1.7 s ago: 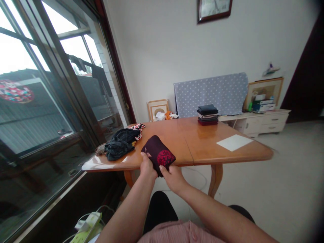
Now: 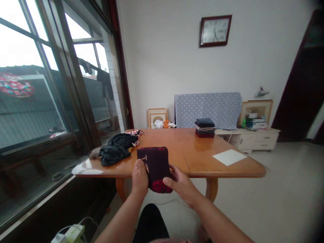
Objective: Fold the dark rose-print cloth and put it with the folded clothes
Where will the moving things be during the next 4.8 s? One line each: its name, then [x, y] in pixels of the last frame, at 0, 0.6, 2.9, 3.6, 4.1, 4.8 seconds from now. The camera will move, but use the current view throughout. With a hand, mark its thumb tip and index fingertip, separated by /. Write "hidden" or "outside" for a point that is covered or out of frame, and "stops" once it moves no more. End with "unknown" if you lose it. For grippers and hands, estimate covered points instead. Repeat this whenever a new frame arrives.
dark rose-print cloth: [156, 169] [166, 177] [194, 165] [196, 159] [198, 158] [201, 158]
left hand: [141, 159]/[150, 159] [151, 167]/[156, 163] [183, 157]/[185, 156] [185, 148]/[183, 154] [192, 145]/[193, 147] [201, 156]/[199, 151]
right hand: [165, 180]/[164, 165] [172, 175]/[171, 162] [205, 151]/[202, 154] [200, 148]/[202, 154] [200, 149]/[201, 155] [203, 147]/[204, 153]

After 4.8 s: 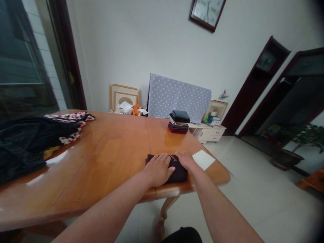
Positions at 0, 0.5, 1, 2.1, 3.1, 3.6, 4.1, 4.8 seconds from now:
dark rose-print cloth: [173, 169] [169, 175] [160, 172] [159, 172] [165, 174] [166, 170] [171, 168] [177, 171]
left hand: [175, 170]/[171, 159] [172, 171]/[174, 159] [158, 155]/[163, 154] [151, 157]/[148, 150] [172, 169]/[165, 155] [172, 170]/[170, 158] [172, 172]/[167, 159] [184, 169]/[178, 156]
right hand: [177, 152]/[176, 159] [166, 155]/[164, 154] [164, 161]/[165, 153] [162, 164]/[162, 156] [161, 164]/[162, 156] [167, 162]/[165, 155] [197, 158]/[190, 162] [199, 159]/[193, 165]

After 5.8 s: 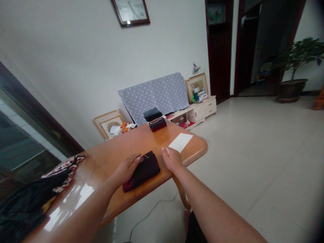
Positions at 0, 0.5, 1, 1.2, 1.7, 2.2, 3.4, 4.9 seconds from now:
dark rose-print cloth: [142, 171] [140, 172] [138, 174] [138, 175] [142, 180] [142, 162] [135, 171] [133, 173]
left hand: [140, 158]/[142, 155] [143, 160]/[144, 163] [140, 164]/[139, 166] [139, 168]/[137, 161] [140, 178]/[136, 166] [136, 167]/[138, 167] [114, 185]/[116, 182] [130, 187]/[125, 173]
right hand: [164, 149]/[164, 156] [163, 150]/[164, 157] [162, 150]/[164, 158] [162, 150]/[164, 158] [162, 150]/[164, 158] [162, 149]/[161, 154] [156, 159]/[158, 158] [141, 179]/[134, 171]

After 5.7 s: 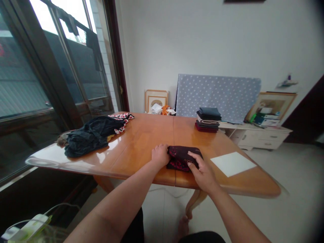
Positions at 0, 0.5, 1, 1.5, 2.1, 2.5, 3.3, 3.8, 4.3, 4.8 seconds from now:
dark rose-print cloth: [183, 158] [183, 157] [184, 156] [190, 157] [190, 157] [186, 156] stops
left hand: [169, 152]/[168, 150] [167, 149]/[167, 149] [169, 145]/[170, 143] [190, 158]/[185, 147] [191, 161]/[186, 147] [190, 161]/[186, 148] [182, 156]/[182, 150] [180, 162]/[184, 156] [178, 161]/[183, 156] [180, 156]/[182, 155]
right hand: [191, 164]/[188, 154] [188, 168]/[183, 158] [187, 169]/[182, 159] [204, 159]/[198, 155] [208, 148]/[204, 145] [190, 149]/[191, 144] [190, 150]/[192, 145] [188, 151]/[188, 143] [191, 166]/[186, 151] [193, 161]/[188, 151]

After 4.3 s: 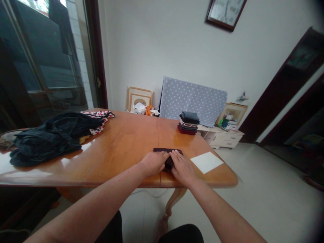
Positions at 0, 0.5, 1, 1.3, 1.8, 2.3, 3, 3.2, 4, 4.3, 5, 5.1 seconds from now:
left hand: [163, 164]/[168, 158] [165, 159]/[167, 157] [159, 163]/[168, 156] [159, 170]/[166, 157] [174, 154]/[173, 150] [173, 160]/[172, 150] [171, 161]/[172, 150] [171, 161]/[171, 151] [156, 143]/[159, 145] [160, 152]/[160, 148] [160, 153]/[160, 145] [159, 152]/[161, 144]
right hand: [175, 167]/[171, 153] [177, 163]/[172, 153] [181, 168]/[173, 155] [179, 174]/[174, 157] [182, 163]/[181, 152] [187, 144]/[184, 142] [169, 150]/[173, 146] [169, 150]/[173, 146] [169, 153]/[173, 147] [168, 153]/[172, 146] [171, 153]/[169, 148] [173, 156]/[171, 153]

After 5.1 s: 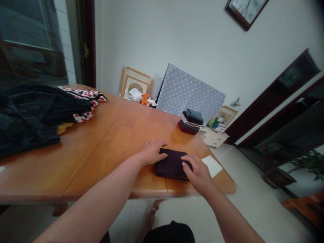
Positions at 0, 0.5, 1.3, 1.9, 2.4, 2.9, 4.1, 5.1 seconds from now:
dark rose-print cloth: [173, 164] [176, 164] [179, 164] [181, 166] [186, 172] outside outside outside
left hand: [166, 156]/[167, 146] [172, 159]/[174, 157] [174, 182]/[182, 168] [176, 183]/[181, 171] [179, 181]/[185, 168] outside/[200, 218] outside outside
right hand: [186, 164]/[181, 159] [186, 174]/[181, 167] [197, 170]/[195, 173] [191, 170]/[191, 170] [198, 169]/[197, 171] [237, 218]/[228, 207] outside outside/[222, 222]

